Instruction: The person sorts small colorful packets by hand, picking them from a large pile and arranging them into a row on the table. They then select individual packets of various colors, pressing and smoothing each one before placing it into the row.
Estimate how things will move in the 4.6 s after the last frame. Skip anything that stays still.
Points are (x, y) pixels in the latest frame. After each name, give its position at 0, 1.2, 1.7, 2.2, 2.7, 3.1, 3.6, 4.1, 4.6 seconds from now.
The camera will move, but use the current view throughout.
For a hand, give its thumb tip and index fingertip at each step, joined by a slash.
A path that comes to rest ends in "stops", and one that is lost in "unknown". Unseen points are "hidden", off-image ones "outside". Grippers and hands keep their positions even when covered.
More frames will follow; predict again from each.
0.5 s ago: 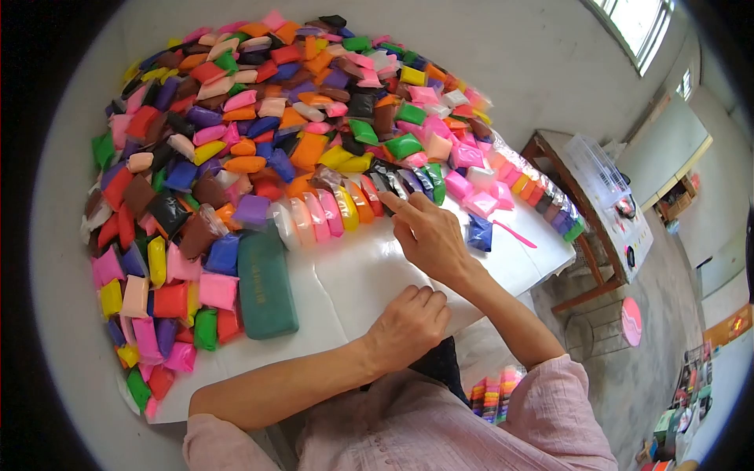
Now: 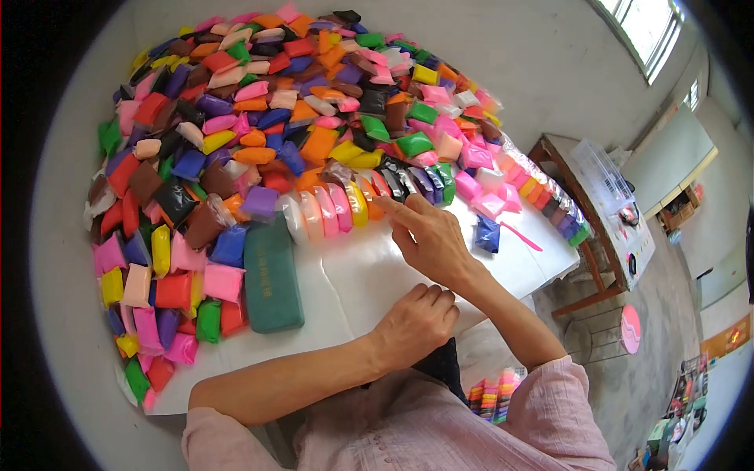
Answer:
left hand: (441, 321)/(443, 310) (440, 321)/(441, 309) (440, 322)/(443, 309) (438, 323)/(442, 309) (438, 325)/(444, 309) (442, 323)/(459, 299) (441, 324)/(456, 300) stops
right hand: (398, 224)/(378, 199) (378, 235)/(351, 211) (374, 234)/(345, 211) (370, 238)/(340, 216) (369, 242)/(337, 215) (352, 262)/(316, 231) (371, 250)/(345, 218) (383, 246)/(363, 213) (395, 239)/(383, 203)

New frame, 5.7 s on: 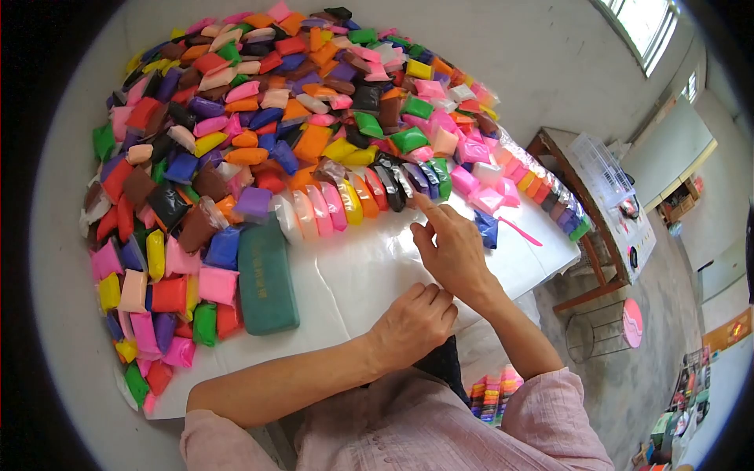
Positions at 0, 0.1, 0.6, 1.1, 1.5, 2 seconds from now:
right hand: (416, 230)/(418, 195) (420, 225)/(423, 190) (432, 220)/(436, 189) (446, 211)/(454, 182) (485, 211)/(489, 202) (501, 172)/(499, 161)

